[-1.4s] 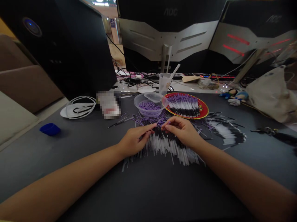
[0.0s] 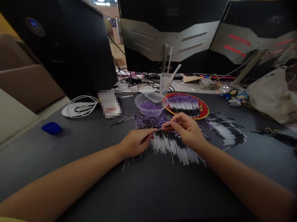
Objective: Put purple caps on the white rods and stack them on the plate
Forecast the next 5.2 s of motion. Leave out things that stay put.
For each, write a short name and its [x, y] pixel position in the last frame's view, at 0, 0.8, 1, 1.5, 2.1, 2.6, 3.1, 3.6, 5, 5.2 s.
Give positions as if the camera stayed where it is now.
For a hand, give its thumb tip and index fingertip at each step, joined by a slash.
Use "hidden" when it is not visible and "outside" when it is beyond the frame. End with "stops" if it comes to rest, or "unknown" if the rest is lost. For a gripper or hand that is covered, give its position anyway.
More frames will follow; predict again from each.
purple cap: [166, 126] [163, 131] [164, 131] [163, 134] [167, 131] [166, 134] hidden hidden hidden hidden
left hand: [151, 136]/[158, 130] [151, 135]/[153, 134] [151, 135]/[151, 135] [150, 138]/[152, 139] [151, 131]/[154, 129] [151, 134]/[155, 131] [151, 136]/[156, 132] [150, 133]/[155, 130] [151, 136]/[158, 128] [152, 137]/[158, 129]
right hand: [172, 123]/[173, 123] [165, 131]/[164, 131] [164, 132]/[165, 134] [163, 134]/[164, 136] [167, 126]/[165, 125] [170, 129]/[169, 130] [172, 124]/[170, 124] [169, 125]/[167, 125] [172, 119]/[171, 119] [167, 124]/[167, 124]

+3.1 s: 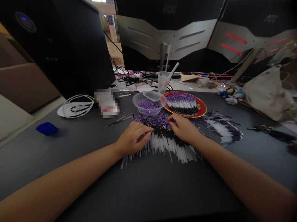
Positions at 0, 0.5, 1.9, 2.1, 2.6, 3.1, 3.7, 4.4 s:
white rods with black tips: [153, 131] [152, 129] [158, 125] [157, 127] [155, 128] [157, 133] [186, 107] [186, 104]
purple cap: hidden hidden [165, 119] [163, 123] [164, 127] hidden hidden hidden
left hand: [149, 135]/[154, 131] [148, 132]/[154, 129] [150, 135]/[156, 127] [150, 136]/[156, 128] [149, 131]/[153, 128] [149, 132]/[154, 127] [149, 132]/[144, 132] [148, 133]/[143, 134]
right hand: [171, 123]/[168, 123] [167, 124]/[165, 124] [170, 118]/[169, 117] [166, 123]/[165, 122] [165, 126]/[165, 127] [160, 139]/[160, 142] [184, 102]/[183, 106] [186, 101]/[186, 103]

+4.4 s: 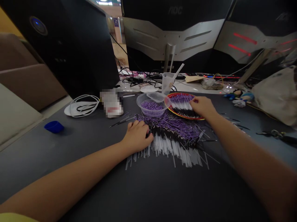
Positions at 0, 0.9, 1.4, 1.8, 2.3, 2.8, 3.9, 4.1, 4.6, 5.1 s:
white rods with black tips: hidden hidden hidden [149, 128] [157, 130] [158, 135] [158, 137] [158, 137] [157, 134] [157, 131]
purple cap: hidden hidden hidden hidden hidden [171, 133] [163, 136] [163, 135] [161, 133] hidden
left hand: [152, 134]/[146, 135] [149, 132]/[147, 136] [149, 131]/[147, 134] [150, 129]/[148, 132] [152, 134]/[159, 130] [154, 137]/[157, 135] [156, 141]/[158, 139] [156, 141]/[156, 139] [155, 136]/[154, 135] [154, 133]/[157, 130]
right hand: [190, 102]/[190, 105] [169, 129]/[165, 127] [168, 128]/[166, 127] [170, 127]/[168, 127] [174, 124]/[170, 120] [167, 137]/[172, 133] [165, 137]/[164, 137] [166, 138]/[163, 137] [161, 135]/[160, 134] [162, 140]/[160, 139]

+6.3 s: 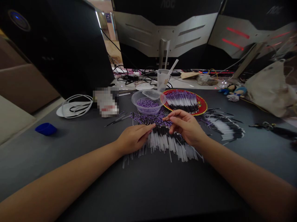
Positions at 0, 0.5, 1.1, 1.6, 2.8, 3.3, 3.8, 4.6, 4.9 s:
white rods with black tips: [156, 124] [156, 124] [156, 129] [152, 124] [190, 103] [188, 104] hidden hidden hidden
purple cap: [164, 119] [164, 119] [162, 126] [163, 129] hidden hidden hidden hidden hidden
left hand: [148, 134]/[156, 125] [148, 134]/[156, 126] [150, 135]/[155, 129] [143, 120]/[142, 118] [143, 127]/[137, 130] [144, 126]/[137, 130] [145, 127]/[137, 130] [141, 127]/[137, 131] [141, 123]/[138, 128]
right hand: [170, 118]/[170, 117] [171, 117]/[171, 117] [163, 127]/[162, 126] [166, 132]/[165, 133] [188, 98]/[188, 102] [186, 99]/[187, 102] [185, 105]/[187, 108] [167, 124]/[168, 125] [171, 123]/[171, 125]

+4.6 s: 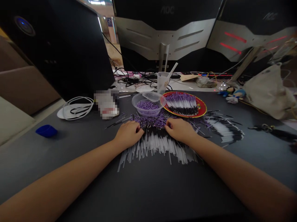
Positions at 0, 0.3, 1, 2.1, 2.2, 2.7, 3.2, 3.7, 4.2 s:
white rods with black tips: hidden [141, 125] [145, 126] [155, 132] [155, 132] [155, 134] [156, 140] [155, 143] [154, 136]
purple cap: hidden hidden [166, 126] [168, 125] [166, 126] [164, 128] [161, 139] [159, 143] hidden
left hand: [141, 129]/[138, 133] [141, 125]/[138, 130] [145, 127]/[148, 127] [150, 137]/[152, 136] [150, 137]/[153, 136] [151, 139]/[153, 137] [152, 142]/[150, 142] [151, 145]/[151, 145] [151, 139]/[154, 137]
right hand: [166, 126]/[168, 127] [171, 126]/[171, 127] [167, 127]/[165, 128] [168, 126]/[168, 126] [169, 125]/[169, 125] [167, 127]/[167, 126] [164, 142]/[161, 142] [161, 144]/[159, 147] [169, 126]/[166, 126]

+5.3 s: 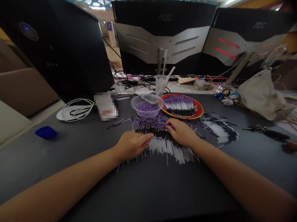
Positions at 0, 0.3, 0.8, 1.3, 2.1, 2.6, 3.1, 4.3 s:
white rods with black tips: [153, 136] [153, 135] [153, 134] [153, 134] [159, 132] [157, 132] [156, 136] [156, 141]
purple cap: hidden [164, 127] [155, 133] [159, 132] [167, 123] [167, 123] [159, 134] [158, 143]
left hand: [149, 140]/[153, 135] [149, 140]/[154, 135] [150, 138]/[152, 135] [148, 138]/[152, 135] [149, 145]/[159, 137] [148, 143]/[157, 136] [149, 143]/[157, 135] [151, 143]/[157, 137]
right hand: [168, 126]/[167, 127] [165, 128]/[163, 128] [159, 137]/[154, 136] [162, 135]/[159, 134] [170, 120]/[170, 118] [173, 119]/[174, 119] [159, 137]/[158, 135] [158, 144]/[159, 150]

